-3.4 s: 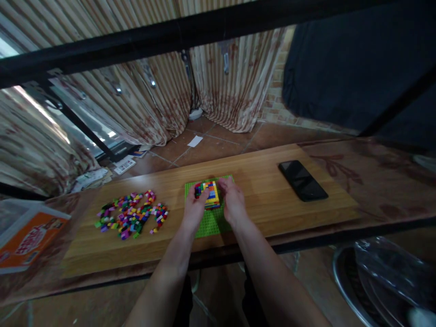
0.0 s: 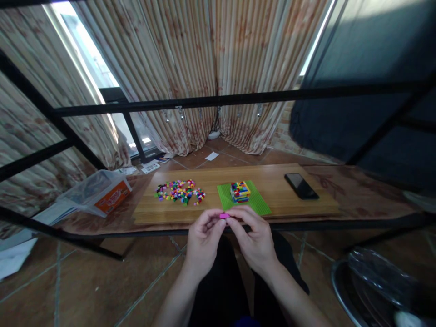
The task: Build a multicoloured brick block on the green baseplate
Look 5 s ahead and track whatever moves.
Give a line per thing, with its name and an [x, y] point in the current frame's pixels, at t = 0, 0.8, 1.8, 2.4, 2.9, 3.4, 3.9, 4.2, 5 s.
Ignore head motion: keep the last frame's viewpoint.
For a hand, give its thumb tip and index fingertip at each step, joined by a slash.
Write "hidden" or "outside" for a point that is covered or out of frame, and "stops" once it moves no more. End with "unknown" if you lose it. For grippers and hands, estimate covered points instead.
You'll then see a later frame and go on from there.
pink brick: [223, 216] [229, 231] hidden [164, 197] [172, 196] [189, 193] hidden hidden hidden
light blue brick: hidden hidden hidden hidden [190, 194] [238, 184] [244, 182] [242, 186] [241, 187]
left hand: [226, 222]/[225, 215] [230, 228]/[228, 229] [196, 193]/[196, 196] [162, 193]/[164, 195] [171, 192]/[173, 193] [191, 189]/[192, 191] [221, 189]/[220, 191] [226, 189]/[225, 192] [227, 190]/[227, 193]
right hand: [228, 220]/[224, 216] [239, 223]/[236, 225] [198, 193]/[200, 198] [185, 200]/[185, 201] [189, 195]/[188, 192] [236, 186]/[237, 184] [244, 182]/[243, 181] [244, 188]/[241, 185] [243, 188]/[240, 185]

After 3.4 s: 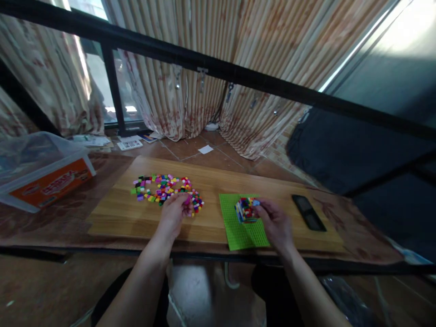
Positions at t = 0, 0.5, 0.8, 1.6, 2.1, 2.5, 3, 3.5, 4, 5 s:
pink brick: [187, 202] hidden hidden hidden hidden hidden [226, 207] [236, 203] [235, 205] [238, 202]
light blue brick: [255, 203] [258, 199] [253, 205] [252, 205] [251, 205] [250, 205] stops
left hand: [191, 196]/[191, 198] [230, 202]/[227, 205] [234, 204]/[232, 206] [236, 205]/[233, 208] [235, 205]/[233, 208] [237, 205]/[234, 206] [241, 207]/[239, 204] [251, 204]/[253, 202] [250, 205]/[250, 204] [249, 202]/[246, 202]
right hand: [256, 206]/[254, 202] [262, 201]/[258, 197] [259, 207]/[255, 202] [257, 207]/[253, 202] [257, 206]/[251, 203] [257, 206]/[251, 202] [266, 205]/[262, 193] [263, 206]/[257, 200] [266, 206]/[260, 199] [253, 201]/[249, 201]

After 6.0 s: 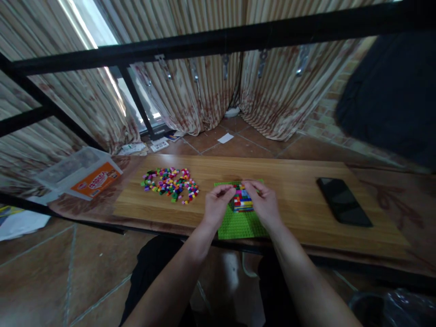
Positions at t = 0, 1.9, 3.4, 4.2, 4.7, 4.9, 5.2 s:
small orange brick: hidden hidden [222, 200] [218, 210] [215, 208] hidden hidden
left hand: [234, 188]/[233, 188] [173, 196]/[178, 190] [219, 209]/[216, 199] [217, 207]/[217, 203] [219, 210]/[219, 210] stops
right hand: [246, 184]/[241, 183] [252, 181]/[243, 183] [218, 207]/[217, 200] [220, 205]/[218, 205] [221, 203]/[220, 203] [220, 204]/[218, 205] [218, 206]/[216, 209]

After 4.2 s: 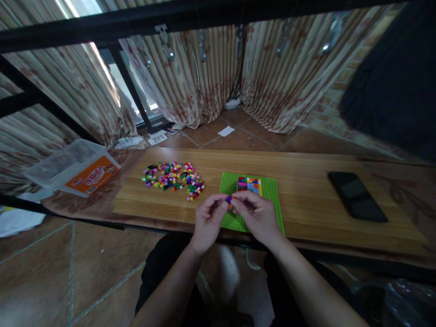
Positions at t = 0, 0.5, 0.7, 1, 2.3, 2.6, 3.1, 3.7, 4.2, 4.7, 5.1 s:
small purple brick: [229, 198] [230, 201] [229, 201] [228, 203] [241, 187] [241, 187] [242, 186] stops
left hand: [229, 205]/[229, 199] [231, 208]/[231, 207] [232, 208]/[232, 207] [232, 207]/[231, 209] [227, 199]/[225, 200] [226, 198]/[225, 196] [240, 204]/[242, 186] [242, 206]/[242, 186] stops
right hand: [232, 202]/[230, 202] [234, 200]/[232, 199] [232, 201]/[230, 202] [230, 203]/[227, 206] [243, 188]/[238, 187] [243, 189]/[238, 187] [245, 190]/[240, 185] [250, 188]/[244, 187] [245, 188]/[240, 185] [246, 188]/[241, 186] [254, 181]/[251, 174]

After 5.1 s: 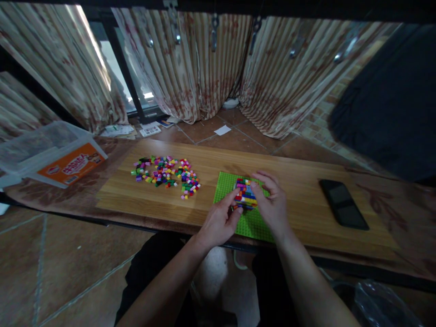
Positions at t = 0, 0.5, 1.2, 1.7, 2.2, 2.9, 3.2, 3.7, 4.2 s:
small purple brick: hidden hidden [233, 203] [229, 199] [230, 208] [230, 205] [234, 202] [234, 203] [272, 184]
left hand: [241, 210]/[243, 189] [242, 210]/[243, 189] [234, 201]/[230, 189] [230, 202]/[230, 189] [231, 210]/[233, 194] [231, 209]/[233, 197] [232, 207]/[231, 202] [232, 208]/[231, 206] [229, 199]/[228, 197]
right hand: [253, 184]/[251, 176] [242, 184]/[242, 181] [263, 183]/[258, 178] [233, 206]/[227, 197] [229, 212]/[226, 211] [232, 212]/[228, 208] [234, 208]/[230, 203] [235, 206]/[233, 201] [273, 189]/[274, 184]

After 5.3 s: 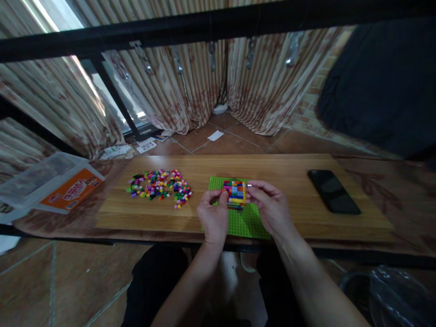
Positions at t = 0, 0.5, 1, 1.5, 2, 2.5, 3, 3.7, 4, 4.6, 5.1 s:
small purple brick: [249, 185] [248, 186] [246, 186] [245, 188] [244, 188] [241, 189] [240, 189] [217, 203] [214, 200] stops
left hand: [226, 192]/[223, 193] [227, 192]/[223, 194] [226, 192]/[225, 194] [225, 187]/[225, 189] [227, 187]/[225, 189] [227, 187]/[224, 190] [212, 186]/[215, 192] [219, 199]/[221, 202] [215, 197]/[218, 199] stops
right hand: [249, 188]/[249, 185] [248, 189]/[247, 185] [246, 190]/[246, 186] [243, 190]/[243, 186] [242, 190]/[241, 186] [240, 191]/[239, 187] [241, 192]/[239, 187] [223, 205]/[214, 204] [236, 195]/[228, 194] [228, 195]/[223, 190] [232, 195]/[228, 195]

